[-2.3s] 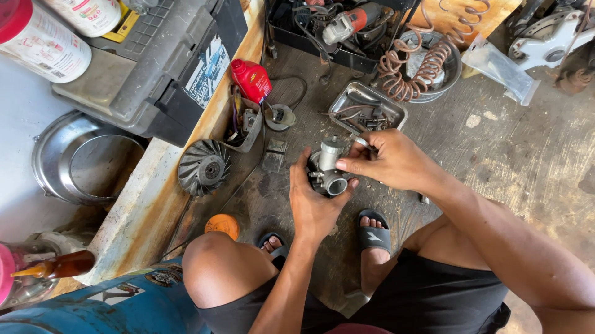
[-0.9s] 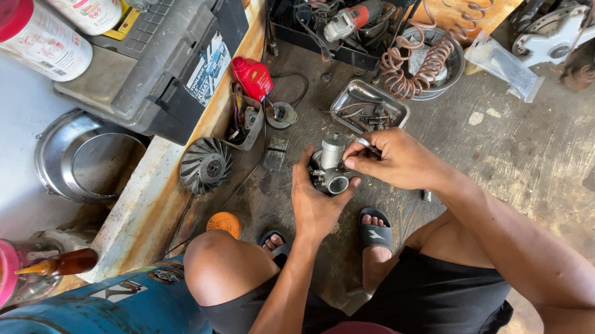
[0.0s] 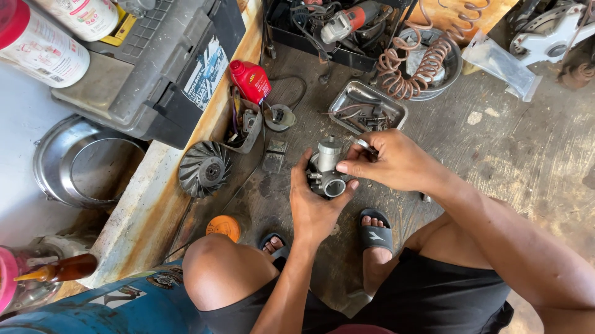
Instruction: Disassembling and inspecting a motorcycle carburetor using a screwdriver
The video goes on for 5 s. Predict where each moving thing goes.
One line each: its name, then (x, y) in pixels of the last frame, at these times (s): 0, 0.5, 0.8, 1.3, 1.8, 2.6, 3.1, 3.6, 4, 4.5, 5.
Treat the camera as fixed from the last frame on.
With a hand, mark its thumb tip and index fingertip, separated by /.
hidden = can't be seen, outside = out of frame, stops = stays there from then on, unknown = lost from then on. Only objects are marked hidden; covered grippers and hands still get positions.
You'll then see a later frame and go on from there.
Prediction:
steel combination wrench: (369, 149) (368, 151) (366, 150) (368, 149) (372, 143) (371, 157) (373, 160) stops
left hand: (359, 187)/(311, 152) (359, 188)/(312, 154) (358, 187)/(311, 154) (359, 188)/(312, 154) (357, 185)/(308, 151) (355, 190)/(303, 147) (355, 191)/(301, 147) (354, 190)/(299, 147) (354, 189)/(295, 148) stops
right hand: (346, 169)/(352, 169) (345, 166)/(349, 168) (346, 167)/(351, 167) (347, 165)/(344, 162) (345, 158)/(344, 149) (347, 172)/(344, 155) (349, 178)/(346, 158) (348, 179)/(343, 157) (350, 174)/(344, 154) (353, 168)/(349, 146) (355, 163)/(348, 148)

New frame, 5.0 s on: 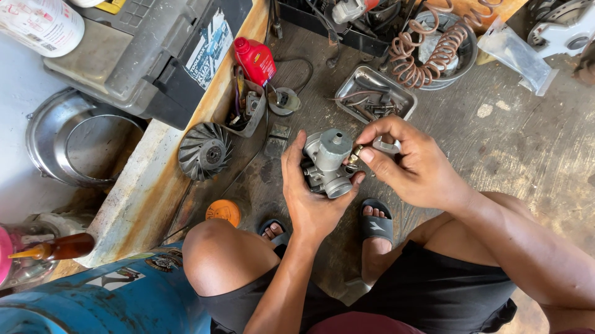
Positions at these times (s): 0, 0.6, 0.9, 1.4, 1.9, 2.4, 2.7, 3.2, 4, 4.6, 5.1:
silver motorcycle carburetor: (328, 163) (329, 165) (327, 165) (328, 164) (328, 165) (337, 186) (336, 188) (327, 180) (338, 181) (332, 174) (324, 158)
steel combination wrench: (390, 151) (391, 158) (391, 162) (402, 156) (403, 150) (413, 167) (413, 168) (412, 161) (414, 158) (409, 157) (404, 159)
small brass choke fitting: (355, 155) (354, 159) (353, 162) (360, 151) (365, 143) (376, 159) (378, 162) (385, 134) (387, 127) (380, 128) (370, 136)
left hand: (362, 177)/(301, 133) (364, 179)/(301, 134) (361, 178)/(300, 134) (363, 178)/(302, 134) (364, 179)/(303, 135) (376, 210)/(315, 156) (375, 209)/(316, 158) (369, 199)/(307, 143) (373, 203)/(318, 144) (371, 197)/(314, 143) (346, 178)/(296, 152)
right hand: (366, 151)/(360, 136) (368, 160)/(361, 145) (365, 167)/(357, 144) (365, 164)/(364, 135) (366, 154)/(366, 125) (382, 178)/(374, 148) (382, 181)/(376, 151) (397, 143)/(382, 126) (404, 127)/(380, 120) (391, 135)/(376, 116) (377, 146)/(367, 127)

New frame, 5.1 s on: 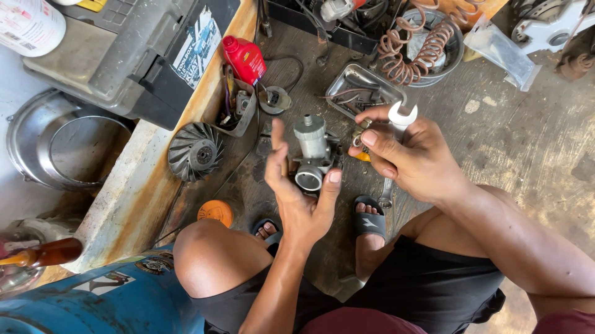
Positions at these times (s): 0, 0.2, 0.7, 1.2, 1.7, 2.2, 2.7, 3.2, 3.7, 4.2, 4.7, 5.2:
silver motorcycle carburetor: (314, 153) (315, 154) (316, 152) (309, 151) (312, 152) (281, 152) (282, 156) (280, 158) (293, 161) (287, 160) (287, 157) (297, 152)
steel combination wrench: (394, 153) (393, 153) (380, 163) (374, 173) (378, 169) (418, 142) (399, 178) (360, 204) (343, 240) (355, 216) (359, 195) (368, 185)
small brass choke fitting: (361, 131) (359, 133) (345, 153) (342, 154) (349, 143) (404, 111) hidden hidden hidden hidden hidden hidden
left hand: (337, 173)/(286, 147) (340, 174)/(318, 153) (341, 175)/(331, 163) (332, 168)/(325, 158) (340, 172)/(325, 160) (302, 163)/(289, 156) (298, 165)/(287, 159) (294, 163)/(281, 158) (314, 164)/(301, 158) (309, 167)/(296, 161) (307, 164)/(294, 159) (319, 163)/(305, 154)
right hand: (367, 140)/(358, 122) (367, 144)/(360, 121) (353, 164)/(345, 147) (348, 165)/(341, 155) (352, 152)/(345, 138) (411, 121)/(402, 111) (376, 144)/(368, 145) (329, 215)/(326, 205) (319, 260)/(325, 253) (325, 228)/(327, 217) (322, 191)/(323, 187) (320, 166)/(324, 158)

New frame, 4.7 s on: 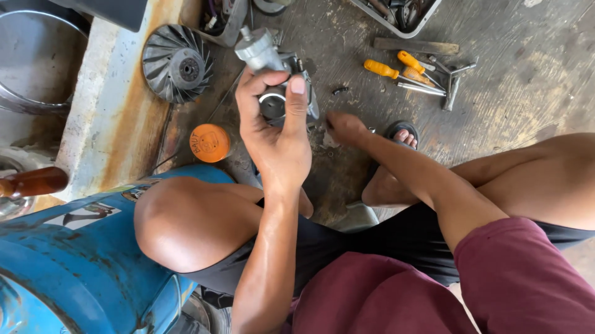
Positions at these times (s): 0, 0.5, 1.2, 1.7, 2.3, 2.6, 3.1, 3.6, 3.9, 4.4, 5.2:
silver motorcycle carburetor: (275, 78) (290, 70) (349, 12) (354, 68) (349, 49) (368, 61) (378, 68) (368, 44) stops
steel combination wrench: (370, 131) (381, 118) (422, 69) (411, 54) (431, 68) (438, 65) (449, 61) (471, 83) (466, 92) (453, 102) (426, 111)
left hand: (304, 87)/(285, 81) (321, 86)/(302, 72) (332, 29)/(324, 7) (314, 56)/(327, 53) (362, 79)/(328, 72) (389, 88)/(333, 67) (397, 86)/(378, 50) (384, 65)/(350, 43) (383, 64)/(355, 40) (385, 62)/(355, 34) (387, 58)/(361, 36)
right hand: (328, 128)/(329, 122) (325, 97)/(331, 87) (392, 63)/(406, 19) (387, 55)/(377, 23) (386, 64)/(392, 29) (399, 62)/(409, 31) (403, 54)/(412, 24) (419, 67)/(439, 23) (417, 74)/(423, 58) (402, 80)/(410, 65) (399, 67)/(404, 59)

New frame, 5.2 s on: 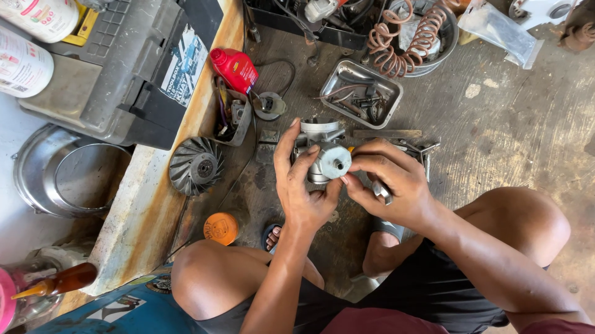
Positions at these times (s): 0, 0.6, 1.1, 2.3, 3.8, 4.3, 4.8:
silver motorcycle carburetor: (325, 153) (323, 152) (320, 151) (328, 150) (298, 146) (324, 147) (320, 148)
steel combination wrench: (380, 190) (387, 171) (400, 164) (376, 188) (338, 194) stops
left hand: (342, 159)/(317, 152) (339, 159)/(314, 152) (337, 158)/(309, 151) (343, 157)/(320, 143) (318, 163)/(280, 137) (341, 164)/(310, 133) (334, 168)/(308, 137)
right hand: (346, 169)/(347, 165) (350, 165)/(348, 161) (365, 161)/(364, 153) (352, 169)/(347, 165) (372, 154)/(376, 151) (382, 155)/(381, 151) (393, 99)/(398, 80)

